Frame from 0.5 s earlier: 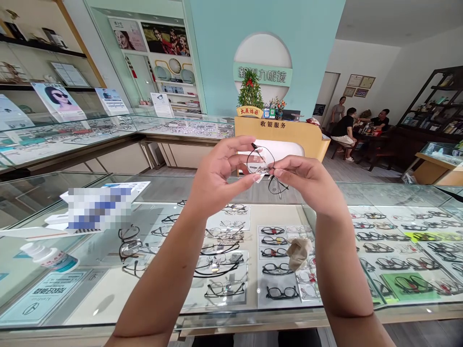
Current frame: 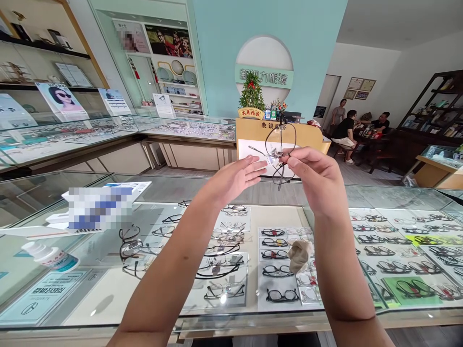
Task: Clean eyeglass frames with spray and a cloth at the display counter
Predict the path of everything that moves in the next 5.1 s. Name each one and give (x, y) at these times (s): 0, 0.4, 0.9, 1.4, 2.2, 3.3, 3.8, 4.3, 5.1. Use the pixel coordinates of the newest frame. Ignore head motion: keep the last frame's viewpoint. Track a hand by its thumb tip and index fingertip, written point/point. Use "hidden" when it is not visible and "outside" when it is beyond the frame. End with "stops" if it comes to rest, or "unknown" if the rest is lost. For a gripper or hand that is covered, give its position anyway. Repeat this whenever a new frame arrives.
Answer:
thin black round eyeglasses: (280, 154) (274, 159) (267, 162) (263, 158) (242, 192) (230, 214) (233, 212) (243, 209) (266, 201)
left hand: (256, 155)/(265, 158) (238, 147)/(267, 149) (249, 160)/(274, 149) (266, 164)/(264, 170) (240, 197)/(238, 198) (218, 223)/(223, 221) (227, 214)/(231, 215) unknown
right hand: (287, 160)/(284, 160) (278, 162)/(273, 166) (272, 164)/(270, 168) (267, 163)/(264, 166) (276, 160)/(299, 186) (275, 184)/(275, 180) (280, 188)/(277, 186) (281, 191)/(279, 188) (266, 211)/(275, 210)

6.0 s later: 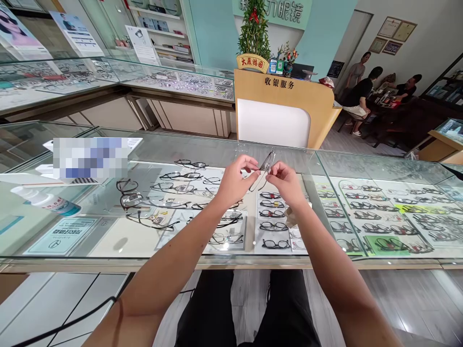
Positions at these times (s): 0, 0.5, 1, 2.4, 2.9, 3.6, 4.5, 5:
thin black round eyeglasses: (264, 169) (265, 162) (258, 158) (265, 165) (264, 160) (251, 154) (267, 165) (274, 163)
left hand: (259, 172)/(256, 165) (253, 167)/(251, 162) (247, 163)/(244, 160) (257, 170)/(254, 168) (253, 164)/(246, 164) (246, 158)/(236, 161) (236, 172)/(236, 174) (60, 205)/outside
right hand: (265, 177)/(275, 176) (273, 173)/(283, 172) (283, 166)/(290, 167) (266, 169)/(266, 170) (275, 169)/(276, 175) (280, 166)/(289, 161) (261, 175)/(261, 174) (270, 172)/(264, 172)

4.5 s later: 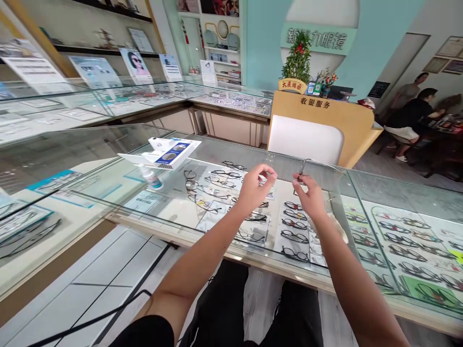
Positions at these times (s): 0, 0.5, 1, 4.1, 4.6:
thin black round eyeglasses: (300, 173) (306, 173) (307, 173) (341, 166) (342, 166)
white spray bottle with teal label: (150, 176) (150, 176) (166, 165) (151, 171) (158, 172)
left hand: (275, 174)/(275, 176) (158, 178)/(131, 173) (176, 169)/(173, 166) (167, 172)/(155, 176) (172, 179)/(155, 175)
right hand: (294, 181)/(292, 181) (302, 179)/(295, 179) (305, 177)/(297, 178) (346, 167)/(337, 165) (346, 165)/(337, 164)

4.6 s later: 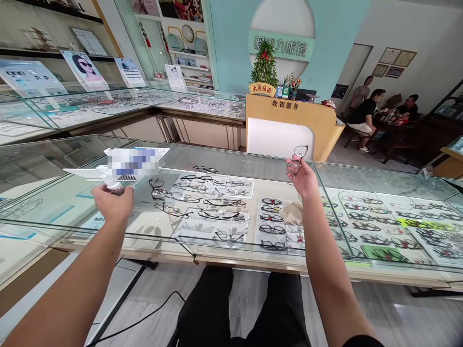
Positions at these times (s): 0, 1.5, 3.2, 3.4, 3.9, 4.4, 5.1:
thin black round eyeglasses: (297, 159) (299, 157) (260, 177) stops
beige cleaning cloth: (293, 213) (278, 200) (256, 170) stops
left hand: (133, 191)/(111, 189) (279, 193)/(276, 191) (260, 165)/(256, 173) (260, 164)/(255, 175) (257, 162)/(255, 174) (259, 166)/(256, 171) (260, 165)/(257, 174)
right hand: (300, 158)/(294, 158) (302, 157)/(295, 156) (260, 175)/(254, 183) (261, 173)/(255, 181) (258, 176)/(252, 185) (260, 177)/(253, 185) (260, 177)/(255, 186)

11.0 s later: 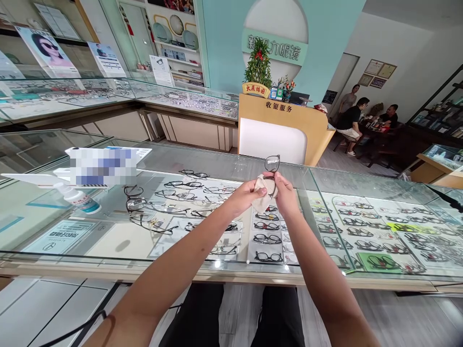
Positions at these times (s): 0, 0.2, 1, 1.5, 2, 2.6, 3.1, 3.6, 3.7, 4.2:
thin black round eyeglasses: (271, 173) (269, 173) (267, 173) (267, 172) (265, 172) (267, 172) (269, 171) (274, 170) (284, 166) (299, 162)
beige cleaning cloth: (261, 193) (261, 186) (256, 181) (255, 180) (253, 179) (256, 185) (260, 187) (261, 187) (260, 184) (277, 213)
left hand: (270, 190)/(268, 190) (272, 186)/(267, 186) (267, 178)/(262, 184) (264, 177)/(263, 178) (261, 174)/(262, 179) (262, 175)/(265, 180) (264, 181)/(266, 182) (256, 170)/(259, 181) (256, 170)/(258, 181) (282, 208)/(282, 212)
right hand: (275, 172)/(263, 177) (270, 174)/(259, 179) (266, 178)/(256, 179) (269, 177)/(257, 178) (267, 178)/(254, 178) (275, 174)/(260, 178) (269, 176)/(261, 174) (277, 173)/(270, 173) (286, 169)/(279, 168) (303, 165)/(296, 161)

